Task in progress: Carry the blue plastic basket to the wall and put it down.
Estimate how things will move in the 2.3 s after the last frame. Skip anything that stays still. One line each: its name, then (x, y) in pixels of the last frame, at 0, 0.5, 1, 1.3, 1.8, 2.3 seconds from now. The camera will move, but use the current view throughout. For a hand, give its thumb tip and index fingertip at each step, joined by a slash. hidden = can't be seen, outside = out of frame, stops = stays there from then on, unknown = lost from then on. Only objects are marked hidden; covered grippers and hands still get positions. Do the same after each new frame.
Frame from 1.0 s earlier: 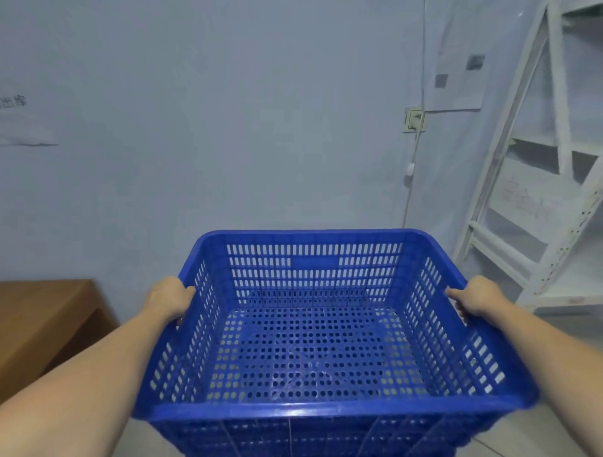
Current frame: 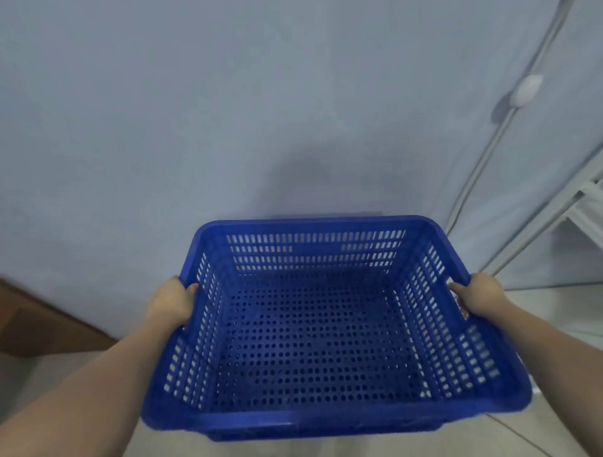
blue plastic basket: (325, 323) (320, 316) (313, 320) (314, 311) (312, 300) (310, 307)
right hand: (451, 285)/(463, 304) (437, 276)/(445, 294) (427, 279)/(436, 294) (425, 272)/(436, 286) (419, 261)/(432, 276) (421, 268)/(432, 281)

